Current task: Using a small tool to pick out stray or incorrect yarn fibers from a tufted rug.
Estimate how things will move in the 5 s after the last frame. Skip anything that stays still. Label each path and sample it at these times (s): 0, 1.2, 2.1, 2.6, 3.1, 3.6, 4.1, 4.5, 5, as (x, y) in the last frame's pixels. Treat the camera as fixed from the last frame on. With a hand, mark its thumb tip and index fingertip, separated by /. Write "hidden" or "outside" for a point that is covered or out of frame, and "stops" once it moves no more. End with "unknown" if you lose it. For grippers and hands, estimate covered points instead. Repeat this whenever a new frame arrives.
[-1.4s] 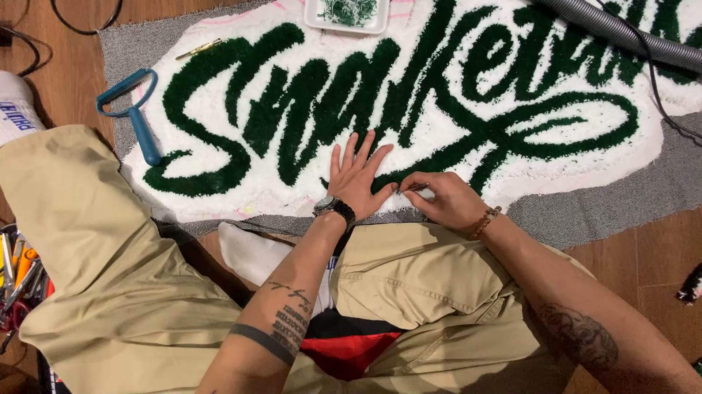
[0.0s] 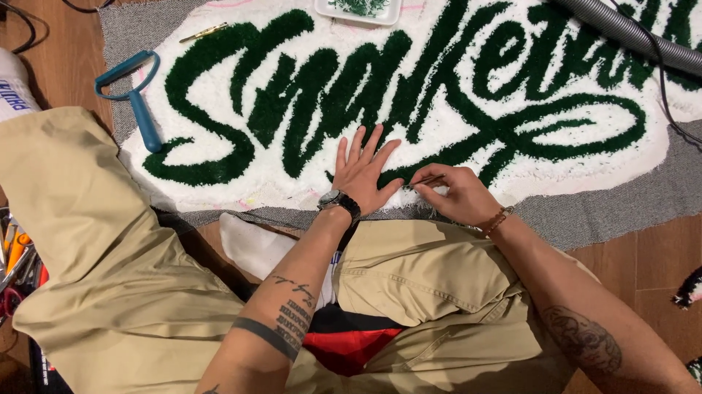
metal tweezers: (423, 182) (436, 166) (423, 185) (423, 179) (423, 183) (425, 183) (428, 175) (438, 157) (428, 179)
right hand: (421, 187)/(414, 180) (427, 173)/(424, 163) (420, 185)/(411, 183) (420, 184)/(414, 179) (420, 187)/(412, 183) (418, 187)/(413, 183) (418, 185)/(414, 178) (427, 164)/(426, 155) (423, 187)/(417, 180)

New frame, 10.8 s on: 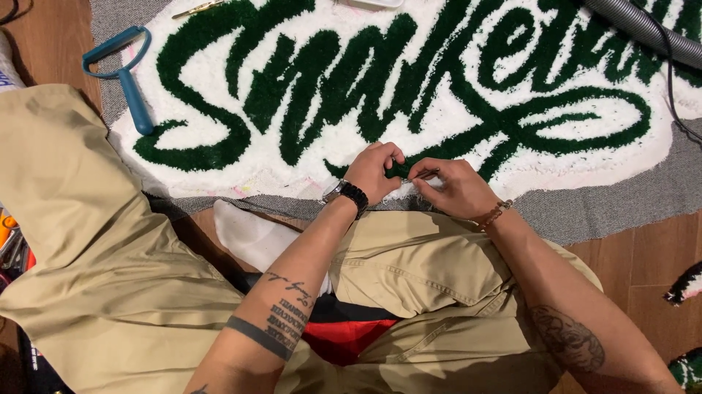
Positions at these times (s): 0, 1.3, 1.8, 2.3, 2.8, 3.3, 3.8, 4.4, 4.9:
metal tweezers: (423, 175) (421, 176) (419, 176) (428, 156) (422, 173) (424, 173) (418, 173) (422, 162) (425, 160)
left hand: (395, 181)/(398, 164) (395, 180)/(397, 165) (395, 180)/(397, 165) (395, 178)/(397, 164) (395, 179)/(397, 163) (395, 180)/(397, 163) (394, 179)/(396, 163) (399, 177)/(398, 172) (399, 179)/(395, 179)
right hand: (419, 181)/(412, 179) (418, 179)/(411, 177) (417, 183)/(409, 180) (423, 160)/(416, 155) (417, 179)/(410, 176) (416, 179)/(410, 177) (416, 178)/(408, 175) (413, 172)/(404, 165) (412, 172)/(407, 166)

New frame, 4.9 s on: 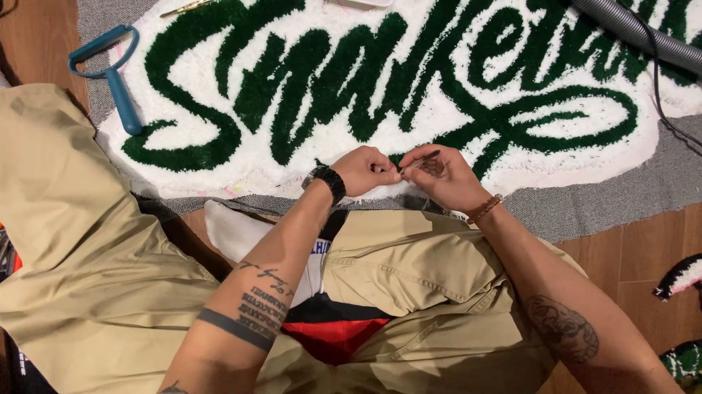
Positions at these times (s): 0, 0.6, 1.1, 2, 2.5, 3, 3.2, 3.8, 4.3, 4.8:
metal tweezers: (421, 161) (429, 145) (439, 133) (447, 140) (447, 150) (434, 170) (431, 170) (427, 171) (422, 172) (420, 172)
left hand: (396, 181)/(392, 180) (391, 170)/(389, 149) (391, 168)/(396, 165) outside (402, 187)/(392, 178) (390, 186)/(394, 165) (391, 199)/(393, 166) (396, 177)/(392, 162) stops
right hand: (409, 173)/(403, 167) (422, 154)/(417, 147) (430, 140)/(425, 133) (439, 144)/(431, 137) (441, 160)/(437, 150) (429, 178)/(423, 169) (426, 178)/(420, 170) (423, 179)/(416, 172) stops

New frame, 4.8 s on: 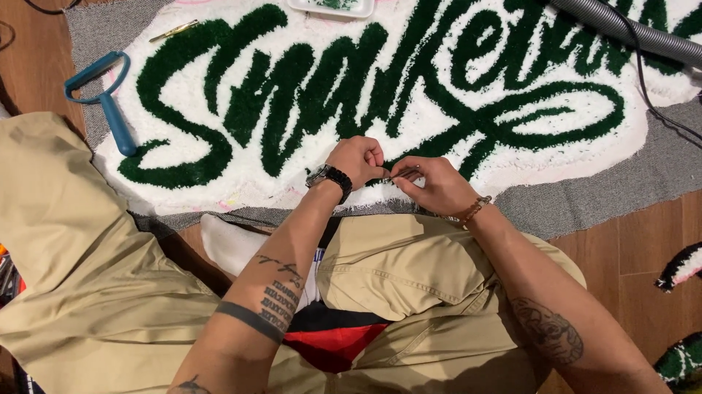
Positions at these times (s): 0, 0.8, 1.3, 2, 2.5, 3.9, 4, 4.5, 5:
metal tweezers: (403, 175) (401, 174) (399, 172) (404, 170) (418, 152) (406, 174) stops
left hand: (381, 177)/(376, 169) (380, 176)/(378, 168) (379, 174)/(377, 168) (381, 177)/(378, 168) (381, 171)/(379, 167) (380, 179)/(386, 180) stops
right hand: (401, 180)/(393, 175) (398, 181)/(391, 177) (397, 179)/(391, 175) (399, 178)/(393, 171) (409, 160)/(403, 156) (401, 182)/(396, 175) stops

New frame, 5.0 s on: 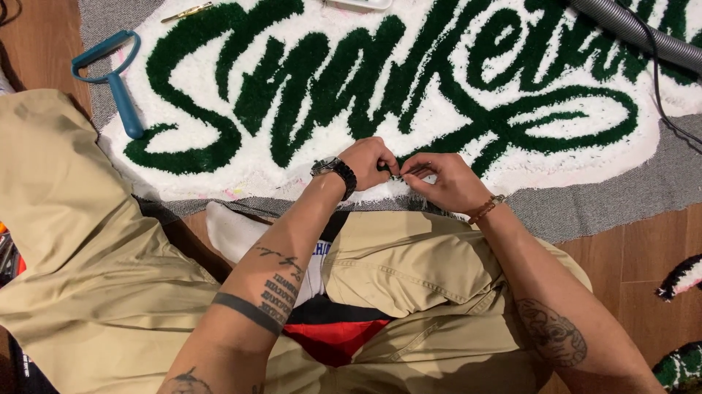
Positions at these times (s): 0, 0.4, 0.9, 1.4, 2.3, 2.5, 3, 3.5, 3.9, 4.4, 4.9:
metal tweezers: (414, 172) (410, 173) (408, 173) (424, 153) (407, 171) (420, 156) (408, 172) (406, 172) (410, 165) (409, 161) (425, 149)
right hand: (410, 178)/(402, 172) (408, 179)/(400, 173) (405, 178)/(399, 175) (411, 164)/(407, 160) (405, 177)/(397, 172) (407, 167)/(402, 165) (406, 178)/(399, 173) (404, 176)/(394, 170) (403, 172)/(398, 167) (403, 172)/(398, 168) (408, 164)/(404, 160)

